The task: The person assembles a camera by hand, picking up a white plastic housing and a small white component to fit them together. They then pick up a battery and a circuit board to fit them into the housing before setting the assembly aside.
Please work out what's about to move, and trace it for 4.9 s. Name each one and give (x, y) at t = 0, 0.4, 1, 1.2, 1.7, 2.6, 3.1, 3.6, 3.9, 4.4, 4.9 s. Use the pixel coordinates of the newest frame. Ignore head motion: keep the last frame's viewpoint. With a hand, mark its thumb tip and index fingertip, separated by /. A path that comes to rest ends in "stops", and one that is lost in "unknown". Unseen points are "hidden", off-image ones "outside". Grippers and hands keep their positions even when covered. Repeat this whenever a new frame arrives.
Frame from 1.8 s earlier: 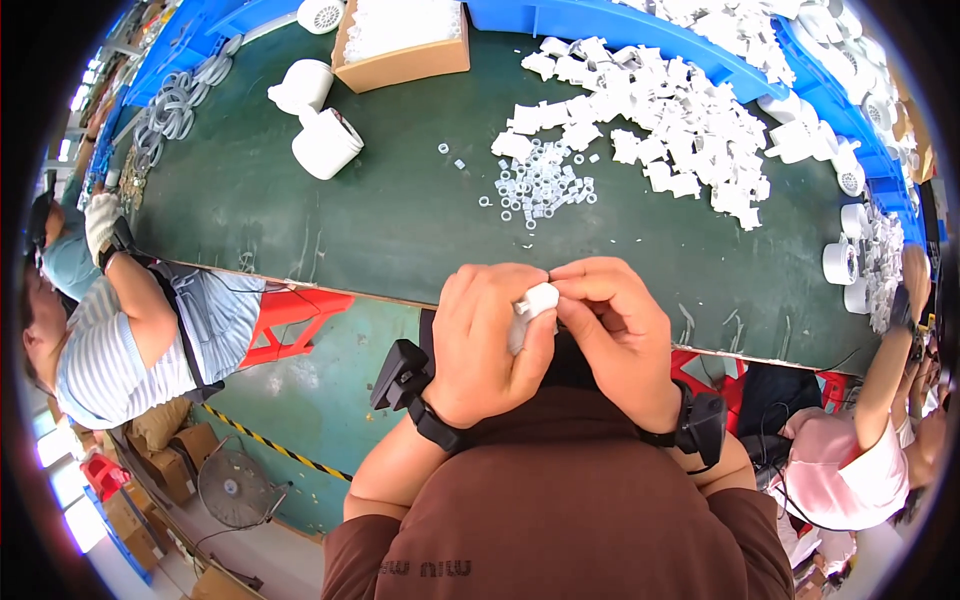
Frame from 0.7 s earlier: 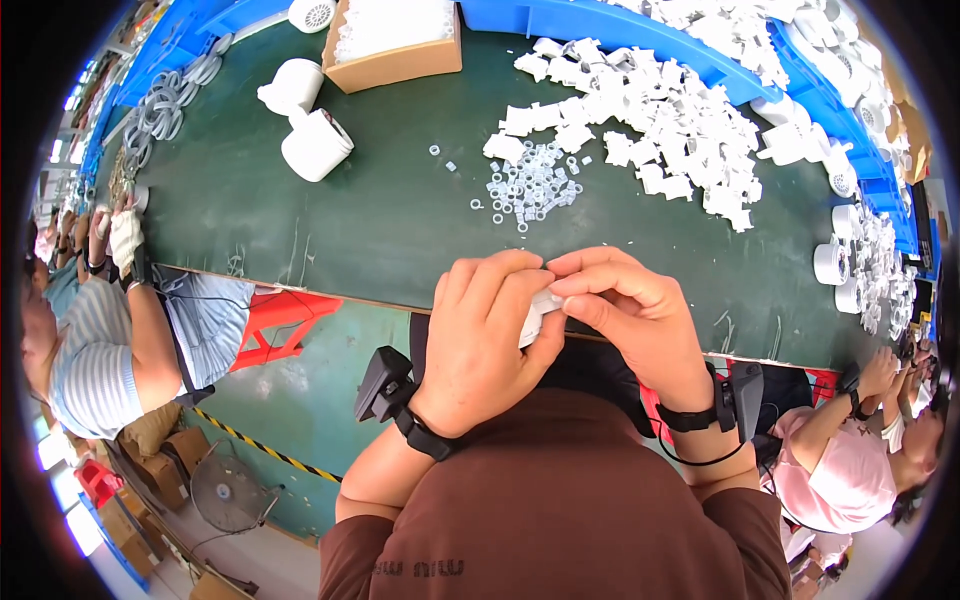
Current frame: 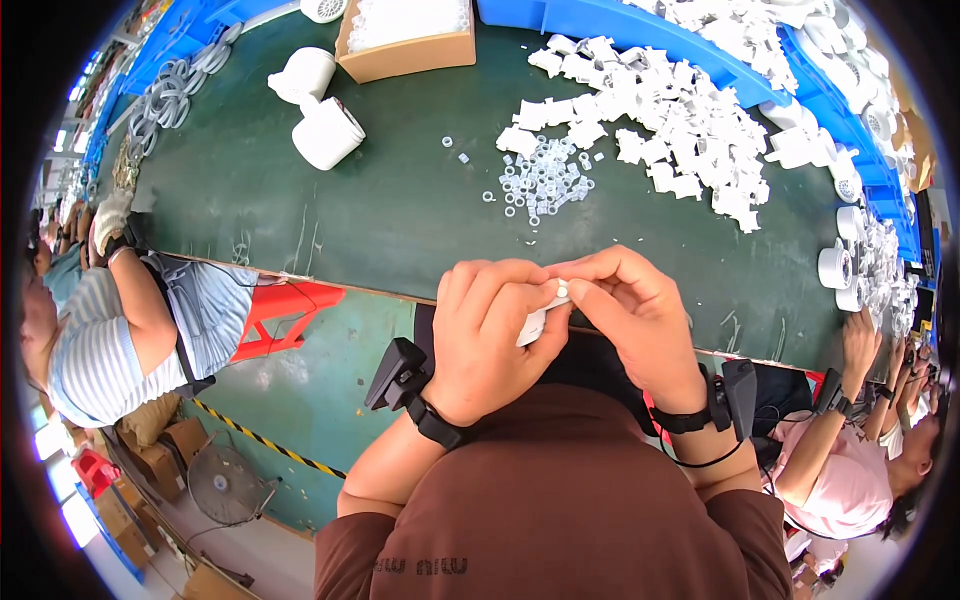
white camera housing: (534, 318) (382, 198) (285, 119) stops
white camera housing: (834, 267) (834, 267) (834, 267) (834, 267) (834, 267) (557, 296) (559, 309) (539, 318) (538, 317) (541, 301) (544, 302)
white camera housing: hidden hidden hidden (825, 242) (766, 249) (758, 245) stops
small white plastic cover: hidden hidden hidden hidden hidden hidden hidden hidden (650, 189) (574, 291) (557, 288)
left hand: (548, 305)/(546, 294) (385, 194)/(382, 151) (322, 144)/(277, 100) (347, 173)/(306, 121) (454, 255)/(445, 198) (573, 301)/(572, 244) (554, 296)/(560, 275) (544, 298)/(548, 291) (542, 295)/(545, 290) (544, 285)/(550, 261) (550, 306)/(552, 260)
right hand: (576, 287)/(563, 272) (684, 251)/(693, 235) (840, 248)/(853, 245) (815, 230)/(832, 223) (753, 285)/(783, 241) (597, 329)/(597, 249) (587, 294)/(583, 283) (643, 222)/(647, 208) (659, 201)/(654, 175) (577, 319)/(568, 260) (556, 319)/(564, 271)

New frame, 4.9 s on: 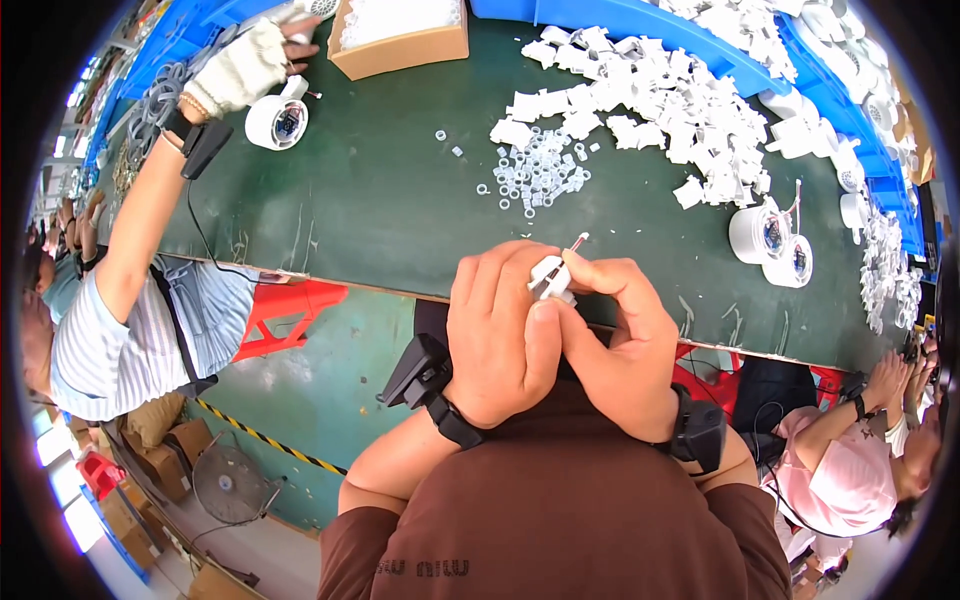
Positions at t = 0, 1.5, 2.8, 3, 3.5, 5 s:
white camera housing: (540, 294) (552, 300) (542, 307) (518, 312) (240, 76) (240, 76)
white camera housing: (758, 234) (758, 234) (758, 234) (758, 234) (753, 244) (544, 298)
left hand: (548, 299)/(549, 252) (552, 292)/(564, 259) (553, 295)/(554, 281) (524, 304)/(533, 286) (448, 239)/(418, 183) (559, 285)/(559, 272)
right hand: (555, 312)/(562, 263) (596, 184)/(598, 178) (583, 276)/(572, 261) (574, 287)/(565, 276) (725, 263)/(775, 220) (614, 272)/(604, 257)

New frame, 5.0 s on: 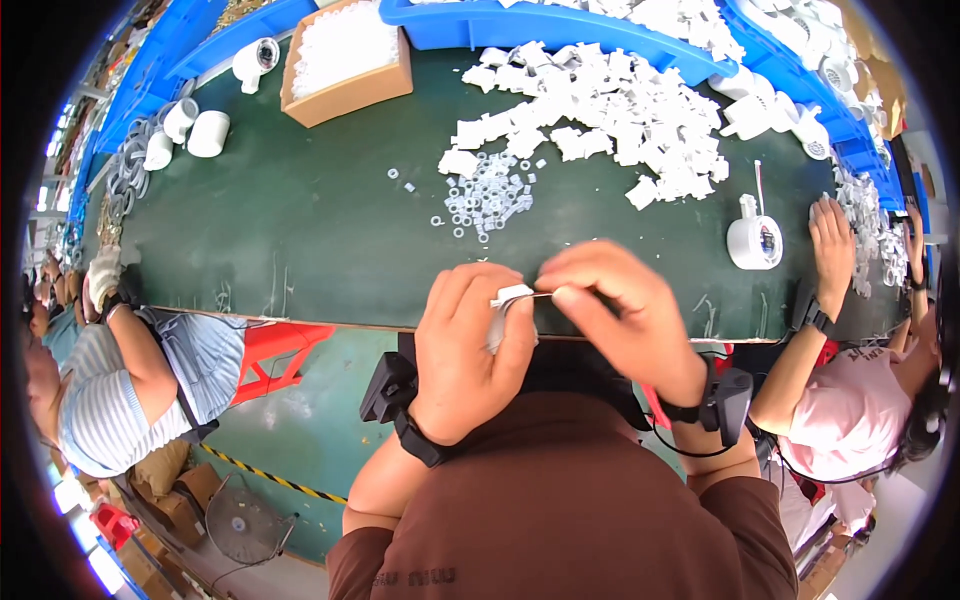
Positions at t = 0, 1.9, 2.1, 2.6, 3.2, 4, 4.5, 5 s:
white camera housing: (507, 318) (500, 306) (502, 306) (506, 306) (481, 320) (511, 324) stops
small white plastic cover: (642, 192) (519, 290) (513, 291) (514, 286) (486, 286) (532, 299) (530, 302) (524, 304)
left hand: (521, 303)/(518, 291) (502, 306)/(504, 257) (506, 308)/(509, 266) (512, 305)/(516, 273) (495, 299)/(491, 278) (530, 311)/(534, 281) (528, 312)/(530, 283) (530, 313)/(520, 288)
right hand: (575, 284)/(561, 271) (517, 321)/(520, 277) (518, 321)/(523, 276) (511, 319)/(525, 286) (523, 302)/(523, 291) (589, 185)/(585, 171) (570, 201)/(564, 193) (550, 303)/(537, 291)

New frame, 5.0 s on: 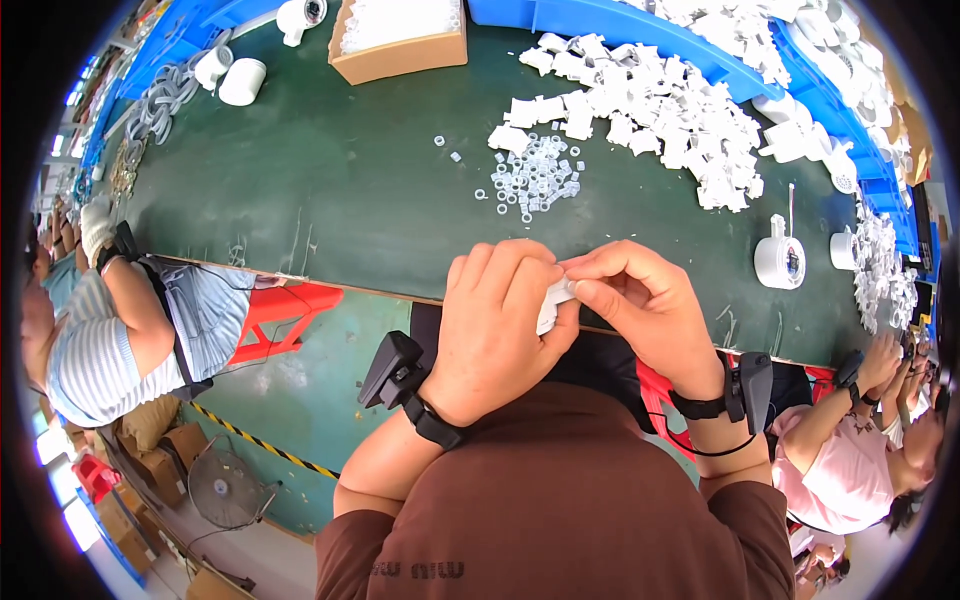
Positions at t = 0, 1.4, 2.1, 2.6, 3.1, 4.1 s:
white camera housing: (550, 306) (327, 136) stops
white camera housing: (778, 261) (778, 261) (778, 261) (778, 261) (783, 260) (540, 300)
small white plastic cover: hidden (605, 114) (595, 150) stops
small translucent ring: hidden hidden hidden (593, 186) (584, 209) (584, 209)
left hand: (559, 301)/(556, 273) (444, 222)/(352, 175) (437, 227)/(384, 180) (436, 224)/(404, 185) (432, 228)/(411, 194) (559, 313)/(540, 251)
right hand: (583, 292)/(572, 279) (611, 149)/(605, 131) (636, 152)/(631, 139) (605, 199)/(601, 177) (765, 263)/(805, 234) (582, 312)/(578, 261)

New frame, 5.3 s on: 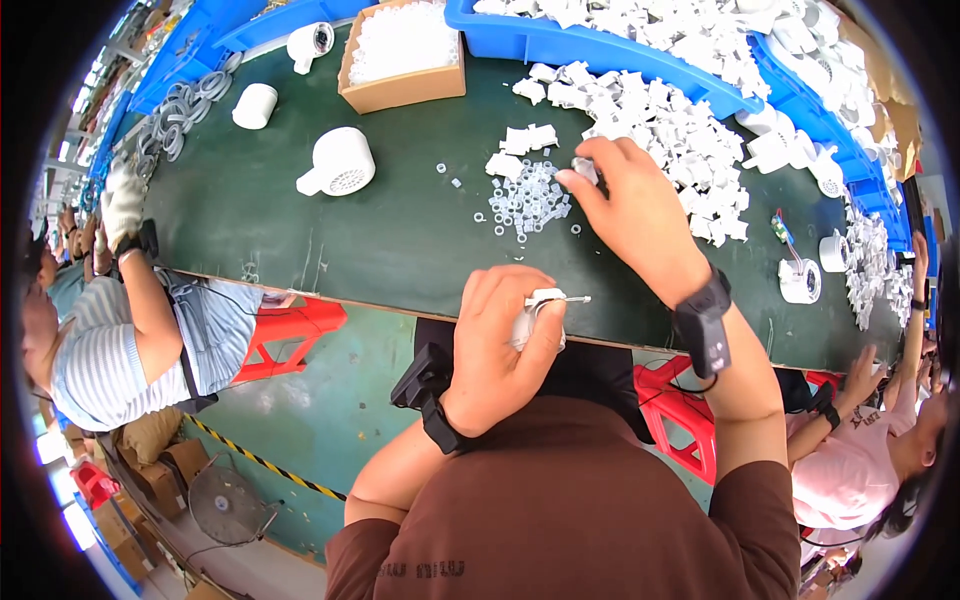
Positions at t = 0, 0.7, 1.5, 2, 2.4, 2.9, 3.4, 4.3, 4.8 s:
white camera housing: (341, 162) (341, 162) (341, 162) (341, 162) (341, 162) (341, 162) (341, 162) (341, 162) (276, 98)
white camera housing: (537, 321) (535, 321) (531, 304) (517, 321) (523, 318) (542, 316) (548, 316) (406, 228) (308, 136)
small white plastic cover: (585, 169) (577, 269) (543, 289) (522, 300) (536, 302) (555, 297) (555, 302) hidden hidden
small translucent ring: (574, 228) (574, 228) (574, 228) (574, 228) (574, 228) (578, 252) hidden hidden hidden
left hand: (550, 305)/(547, 296) (549, 307)/(548, 291) (523, 302)/(530, 260) (538, 314)/(530, 276) (536, 314)/(534, 287) (554, 310)/(548, 283) (553, 310)/(552, 288) (416, 227)/(412, 182) (351, 147)/(306, 99)
right hand: (577, 175)/(587, 157) (579, 287)/(571, 244) (542, 322)/(542, 271) (544, 316)/(545, 282) (572, 293)/(562, 284) (587, 266)/(580, 251) (567, 301)/(557, 287) (640, 274)/(638, 259) (828, 237)/(843, 231)

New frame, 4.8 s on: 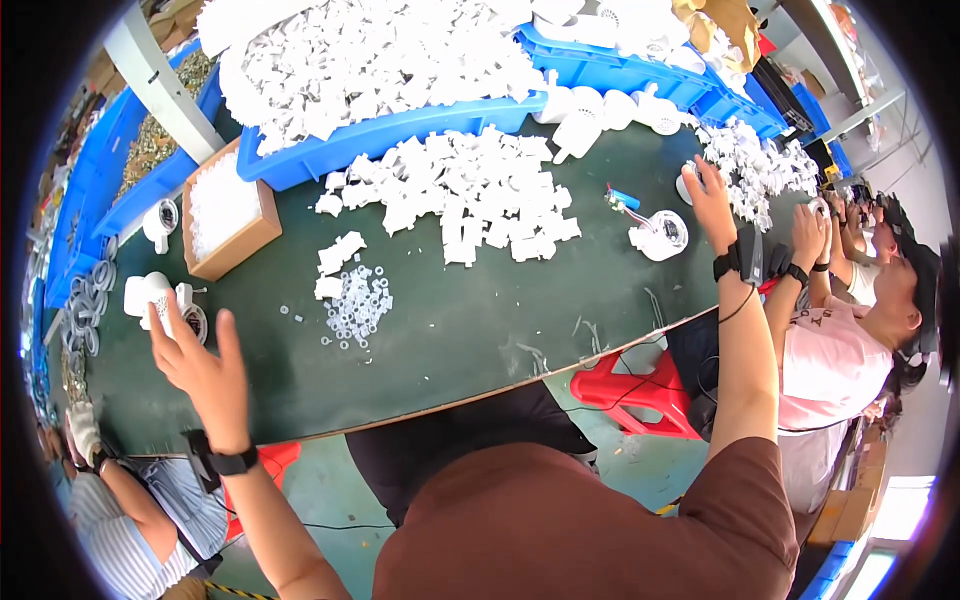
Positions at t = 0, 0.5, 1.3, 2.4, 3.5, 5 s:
white camera housing with wired battery and circuit board: (660, 234) (660, 234) (481, 396) (405, 407) (409, 409) (406, 424)
white camera housing: (691, 184) (667, 214) (656, 226) stops
left hand: (216, 316)/(167, 291) (293, 385)/(249, 357) (466, 424)/(445, 366) (416, 404)/(403, 387) (389, 392)/(391, 380) (379, 377)/(403, 374)
right hand: (685, 171)/(700, 156) (639, 250)/(655, 205) (464, 425)/(472, 352) (419, 375)/(409, 371) (415, 382)/(409, 376) (442, 319)/(430, 302)

